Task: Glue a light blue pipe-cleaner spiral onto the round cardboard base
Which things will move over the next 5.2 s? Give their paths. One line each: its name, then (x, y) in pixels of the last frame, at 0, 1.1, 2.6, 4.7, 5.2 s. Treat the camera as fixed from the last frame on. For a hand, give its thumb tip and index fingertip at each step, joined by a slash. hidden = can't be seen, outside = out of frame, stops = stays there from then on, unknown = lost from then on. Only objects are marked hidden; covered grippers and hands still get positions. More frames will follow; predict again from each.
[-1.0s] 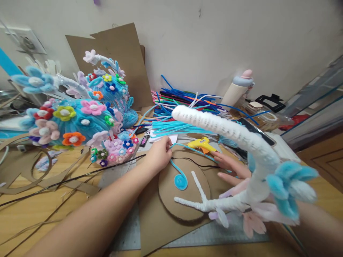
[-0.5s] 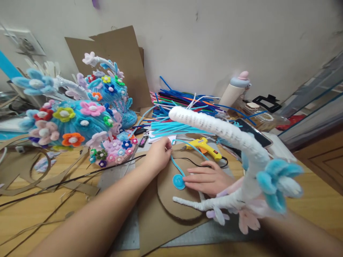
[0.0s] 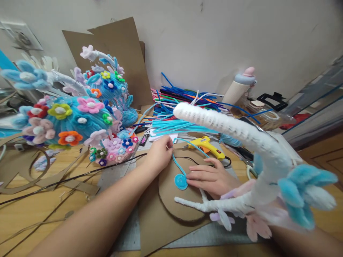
left hand: (170, 149)/(173, 148) (167, 168)/(164, 168) (169, 189)/(175, 190) (165, 189)/(174, 187) (160, 185)/(163, 175)

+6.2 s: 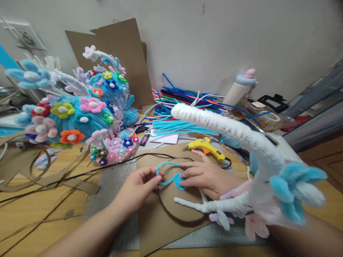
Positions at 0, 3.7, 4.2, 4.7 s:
left hand: (165, 177)/(164, 176) (167, 196)/(180, 189) (169, 198)/(182, 195) (170, 199)/(182, 195)

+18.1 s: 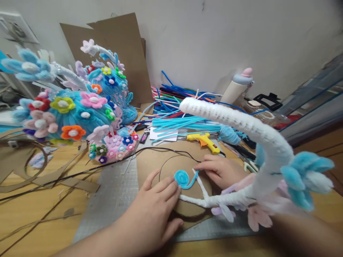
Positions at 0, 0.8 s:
right hand: (206, 169)/(194, 171) (202, 184)/(204, 186)

